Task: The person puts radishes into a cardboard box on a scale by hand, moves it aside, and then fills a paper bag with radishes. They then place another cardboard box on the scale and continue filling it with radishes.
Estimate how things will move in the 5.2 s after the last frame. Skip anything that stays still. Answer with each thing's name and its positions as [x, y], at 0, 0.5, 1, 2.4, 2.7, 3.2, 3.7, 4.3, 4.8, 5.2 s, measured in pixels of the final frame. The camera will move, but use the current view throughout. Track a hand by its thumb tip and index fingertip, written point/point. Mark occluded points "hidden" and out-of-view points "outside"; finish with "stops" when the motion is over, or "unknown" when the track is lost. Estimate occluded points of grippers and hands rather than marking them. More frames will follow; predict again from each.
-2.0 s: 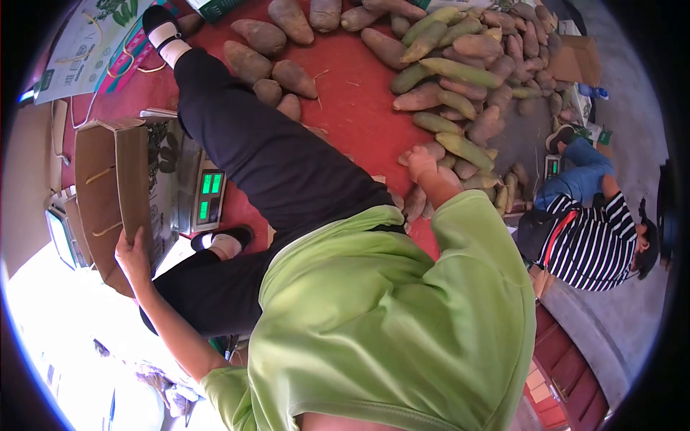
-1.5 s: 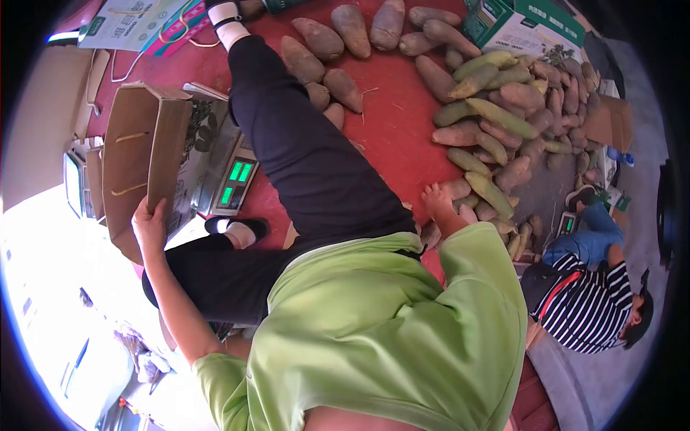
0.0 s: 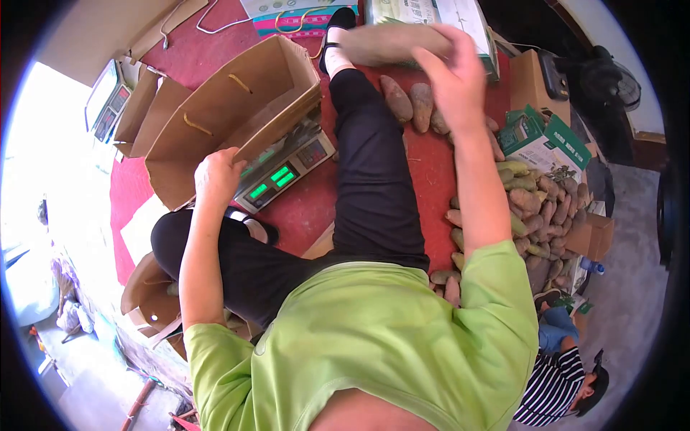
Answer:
open cardboard box with yellow rope handles: [235, 121] [235, 119] [252, 125] [246, 115] [237, 119] [226, 123] [221, 129] [245, 124] [253, 130] [247, 128]
long reddish-brown radish: [394, 44] [308, 83] hidden hidden hidden hidden hidden hidden hidden hidden
long green radish: [516, 224] [516, 224] [516, 224] [506, 206] [488, 174] [391, 44] [232, 86] hidden hidden hidden
right hand: [414, 53]/[428, 30] [267, 91]/[268, 86] [414, 121]/[416, 113] [483, 208]/[486, 192] [479, 181]/[489, 165] [423, 62]/[438, 23] [241, 101]/[235, 72] [438, 148]/[440, 139] [419, 258]/[422, 253] [428, 278]/[429, 271]

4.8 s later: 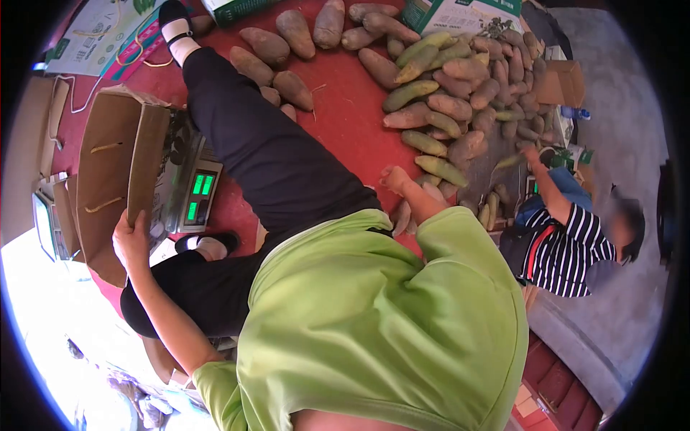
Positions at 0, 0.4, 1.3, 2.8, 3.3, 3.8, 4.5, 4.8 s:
open cardboard box with yellow rope handles: [129, 181] [127, 181] [126, 179] [108, 201] [108, 203] [115, 182] [127, 177] [126, 177]
thick pinkish-brown radish: hidden hidden [442, 197] [131, 102] [145, 187] stops
right hand: [379, 181]/[380, 174] [399, 197]/[398, 188] [424, 194]/[427, 190] [78, 149]/[64, 134] [88, 180]/[80, 171] [327, 103]/[326, 95] [371, 218]/[372, 213] [389, 202]/[393, 189]

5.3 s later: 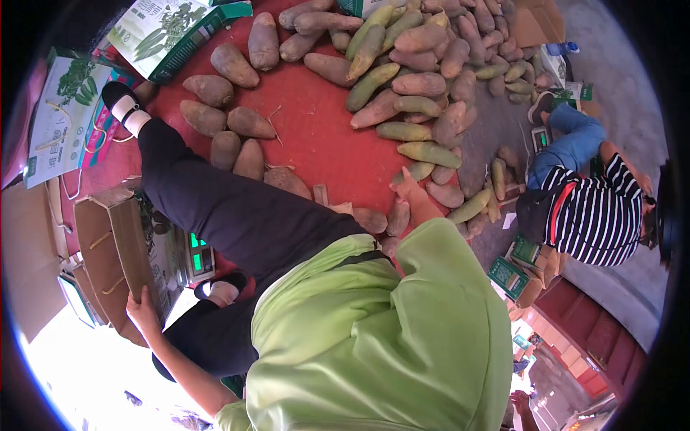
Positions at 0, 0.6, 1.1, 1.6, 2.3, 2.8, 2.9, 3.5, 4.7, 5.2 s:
open cardboard box with yellow rope handles: [124, 264] [126, 261] [114, 271] [111, 278] [117, 267] [121, 265] [122, 263] [122, 260] [112, 278] [112, 266]
tapered green radish: [415, 172] [386, 170] [301, 117] [104, 197] hidden hidden hidden hidden [136, 215] [136, 215]
green radish with a pale tip: [403, 131] [403, 131] [403, 131] [403, 131] [403, 131] [403, 131] [403, 131] [392, 118] [137, 120] [124, 259]
right hand: [390, 186]/[405, 167] [359, 171]/[369, 164] [278, 130]/[283, 119] [80, 263]/[75, 244] [160, 137]/[158, 131] [302, 150]/[300, 143] [312, 149]/[310, 142] [368, 121]/[383, 108] [97, 218]/[93, 193] [115, 338]/[96, 331]

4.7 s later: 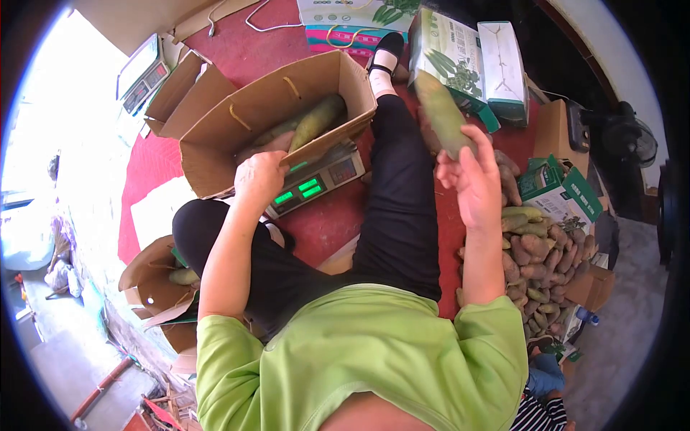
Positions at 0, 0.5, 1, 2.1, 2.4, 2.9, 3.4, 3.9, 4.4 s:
open cardboard box with yellow rope handles: [277, 122] [287, 117] [299, 128] [298, 130] [300, 126] [289, 116] [279, 120] [283, 122] [286, 124]
green radish with a pale tip: [443, 113] [264, 120] [256, 137] [256, 137] [256, 137] [256, 137] [256, 137] [256, 137] hidden
long dark green radish: hidden hidden hidden [427, 243] [428, 242] [431, 221] [450, 217] [450, 93] [277, 122]
right hand: [465, 149]/[461, 129] [273, 163]/[263, 126] [442, 151]/[440, 141] [435, 242]/[442, 241] [436, 228]/[450, 231] [423, 223]/[434, 217] [443, 219]/[456, 207] [466, 105]/[492, 84] [447, 124]/[450, 112]

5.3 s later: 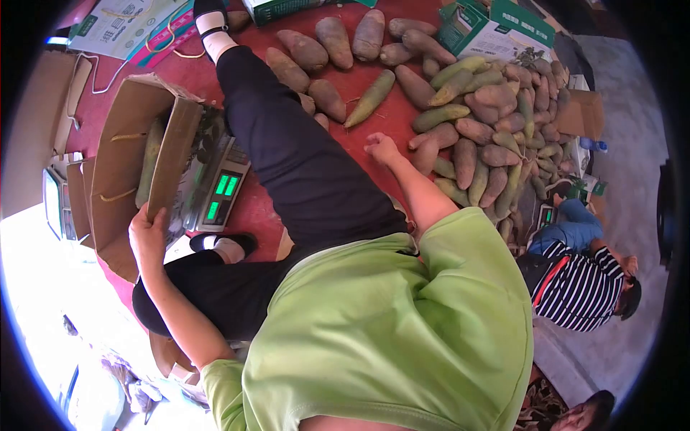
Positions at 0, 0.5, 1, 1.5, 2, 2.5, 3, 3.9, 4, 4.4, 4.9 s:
open cardboard box with yellow rope handles: [149, 172] [144, 168] [135, 177] [132, 183] [133, 191] [141, 180] [144, 176] [137, 187] [136, 189] [132, 194] [132, 197]
slender yellow-green radish: [370, 98] [372, 94] [382, 90] [349, 41] [130, 111] [153, 162] stops
plump brown radish: hidden hidden [374, 149] [374, 149] [374, 149] [374, 149] [379, 150] [385, 138] [382, 138] [374, 114] [231, 35]
right hand: [363, 149]/[365, 140] [334, 115]/[347, 107] [365, 106]/[372, 96] [364, 56]/[365, 43] [95, 111]/[101, 99] [331, 69]/[326, 63] [377, 142]/[387, 128] [373, 154]/[397, 141] [370, 151]/[391, 143] [372, 123]/[378, 119] [215, 45]/[226, 4]

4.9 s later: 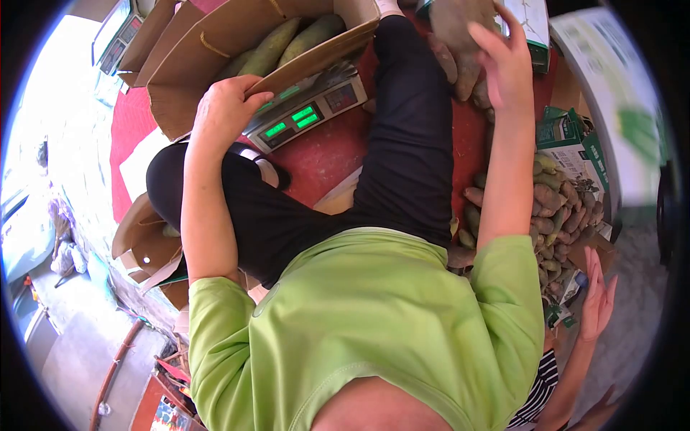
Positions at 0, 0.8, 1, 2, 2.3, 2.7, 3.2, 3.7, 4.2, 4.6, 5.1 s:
open cardboard box with yellow rope handles: [259, 54] [256, 58] [258, 57] [254, 40] [248, 38] [251, 43] [250, 42] [252, 47] [252, 46] [252, 47] [273, 39]
plump brown radish: [461, 24] [281, 46] stops
left hand: [267, 95]/[263, 87] [265, 88]/[260, 79] [269, 84]/[261, 77] [258, 78]/[250, 71] [236, 76]/[229, 66] [141, 84]/[129, 69] [169, 93]/[150, 93] [176, 97]/[154, 97] [171, 97]/[158, 98] [166, 101]/[151, 104] [137, 269]/[129, 287]
right hand: [476, 29]/[489, 9] [466, 87]/[469, 77] [462, 105]/[464, 96] outside outside outside outside outside outside outside outside

